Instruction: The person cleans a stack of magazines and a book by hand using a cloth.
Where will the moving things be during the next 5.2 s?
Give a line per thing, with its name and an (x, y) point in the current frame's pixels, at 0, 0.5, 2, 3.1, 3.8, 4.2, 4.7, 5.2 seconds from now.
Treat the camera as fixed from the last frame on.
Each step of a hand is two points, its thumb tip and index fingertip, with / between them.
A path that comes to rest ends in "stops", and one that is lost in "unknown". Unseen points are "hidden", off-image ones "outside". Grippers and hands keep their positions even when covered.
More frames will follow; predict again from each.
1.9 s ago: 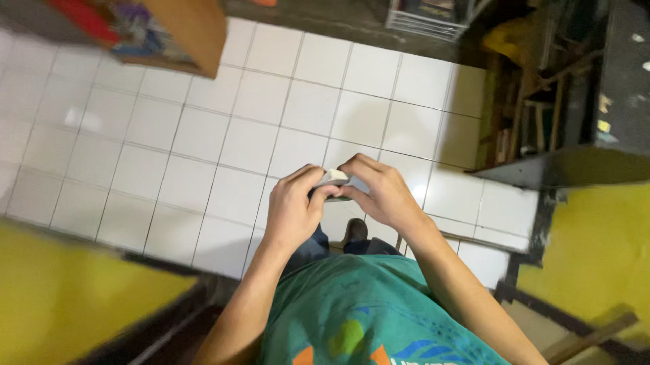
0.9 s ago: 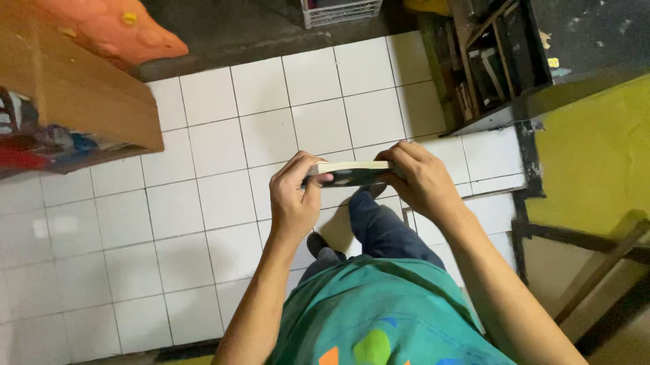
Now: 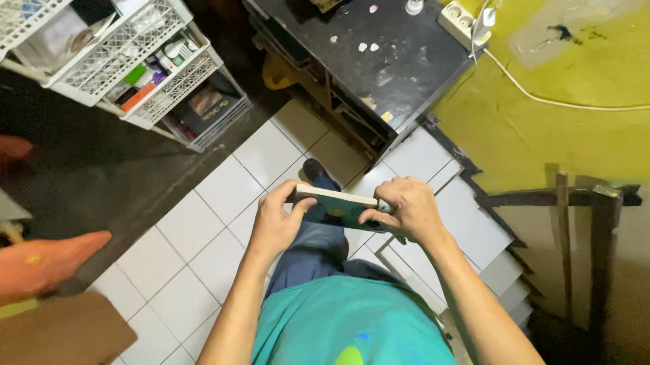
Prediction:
small glossy magazine: (340, 206) (382, 101) (361, 67) (372, 50) stops
small grey cloth: (384, 205) hidden (372, 51) (381, 50) (404, 27) (399, 31) (401, 28) (406, 36)
left hand: (313, 195)/(308, 187) (360, 104)/(372, 101) (353, 52)/(347, 36) (357, 38)/(347, 22) stops
right hand: (358, 219)/(388, 204) (384, 111)/(397, 98) (369, 54)/(377, 39) (374, 71)/(376, 50) (388, 43)/(397, 23) (387, 54)/(391, 31) (377, 52)/(385, 33) (381, 59)/(390, 41)

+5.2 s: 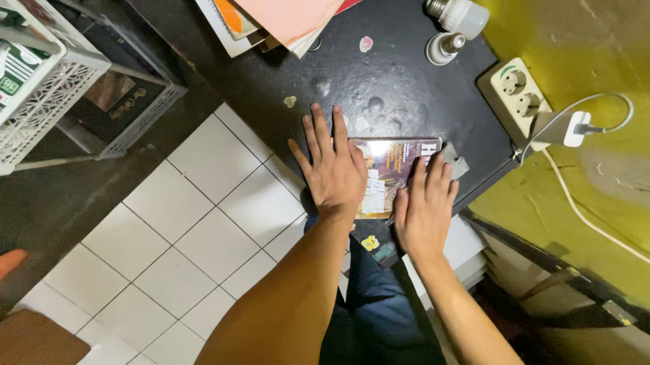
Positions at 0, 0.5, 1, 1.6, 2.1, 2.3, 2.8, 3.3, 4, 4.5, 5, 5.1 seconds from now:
small glossy magazine: (382, 178) (382, 183) (383, 185) (384, 191) (389, 198) (406, 218) outside outside outside outside outside outside
small grey cloth: (451, 162) (444, 162) (434, 137) (373, 144) (398, 158) (421, 180) outside outside outside outside outside outside
left hand: (349, 141)/(333, 106) (350, 146)/(335, 109) (351, 148)/(339, 121) (352, 149)/(345, 140) (359, 155)/(354, 150) (375, 180)/(370, 169) outside outside outside outside outside outside
right hand: (396, 194)/(417, 161) (387, 199)/(404, 162) (388, 158)/(419, 122) (357, 165)/(363, 127) (381, 181)/(388, 150) (405, 200)/(406, 169) outside outside outside outside unknown

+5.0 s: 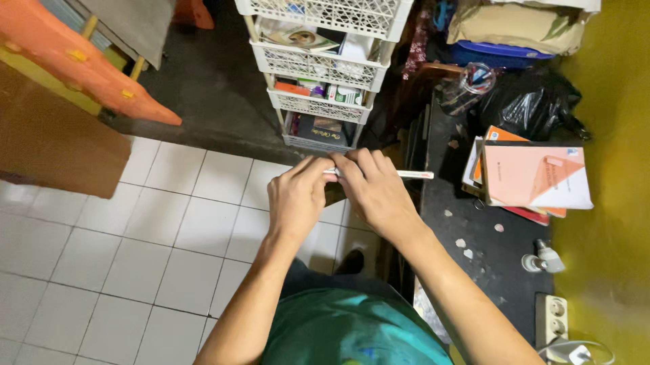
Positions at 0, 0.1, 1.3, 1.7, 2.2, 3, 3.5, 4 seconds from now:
small glossy magazine: (374, 176) (374, 170) (376, 117) (366, 98) (340, 97) (391, 172) (443, 216) (433, 236)
small grey cloth: (338, 172) (352, 167) (409, 137) (390, 109) (366, 105) (411, 203) (462, 254) (446, 275)
left hand: (322, 171)/(330, 164) (328, 164)/(335, 156) (352, 89)/(362, 86) (343, 78)/(355, 74) (315, 79)/(326, 73) (375, 145)/(382, 144) (420, 199)/(424, 197) (393, 227)/(407, 230)
right hand: (343, 181)/(336, 153) (359, 178)/(351, 146) (402, 144)/(409, 122) (388, 123)/(391, 87) (369, 119)/(366, 82) (407, 212)/(411, 196) (449, 257)/(459, 238) (439, 285)/(443, 263)

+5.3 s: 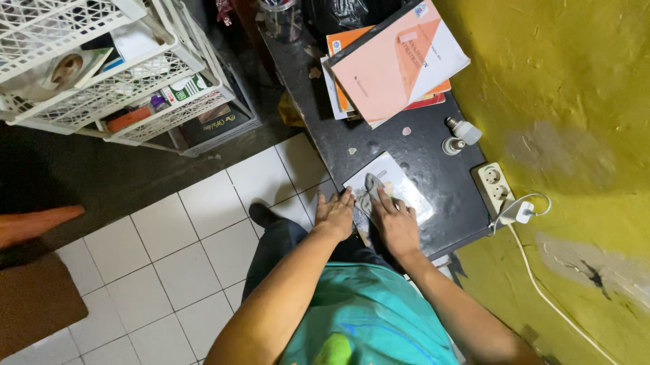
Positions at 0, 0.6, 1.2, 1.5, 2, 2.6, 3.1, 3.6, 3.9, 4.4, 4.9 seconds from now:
small glossy magazine: (390, 195) (387, 198) (384, 200) (387, 202) (388, 205) (360, 252) (315, 321) outside outside outside outside
small grey cloth: (368, 201) (380, 227) (415, 217) (412, 222) (390, 231) (386, 247) (307, 337) outside outside outside outside
left hand: (342, 220)/(350, 194) (347, 223)/(351, 197) (348, 223)/(349, 198) (349, 224)/(349, 201) (355, 236)/(356, 219) (331, 237)/(335, 233) (296, 329)/(294, 324) outside outside outside outside
right hand: (376, 219)/(374, 202) (392, 235)/(389, 215) (415, 225)/(424, 211) (380, 248)/(406, 212) (395, 251)/(393, 213) (392, 259)/(378, 231) (315, 346)/(289, 304) outside outside outside outside

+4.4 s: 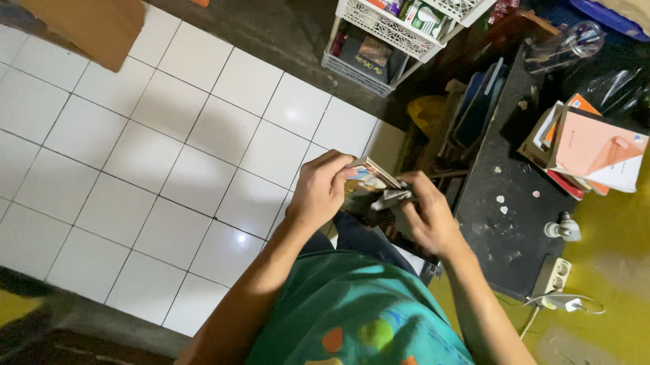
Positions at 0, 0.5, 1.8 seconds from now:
small glossy magazine: (370, 187) (367, 169) (397, 145)
small grey cloth: (391, 199) (365, 187) (412, 159)
left hand: (346, 171)/(355, 164) (344, 166)/(352, 156) (375, 125)/(388, 112)
right hand: (404, 199)/(399, 176) (379, 176)/(384, 163) (413, 141)/(417, 133)

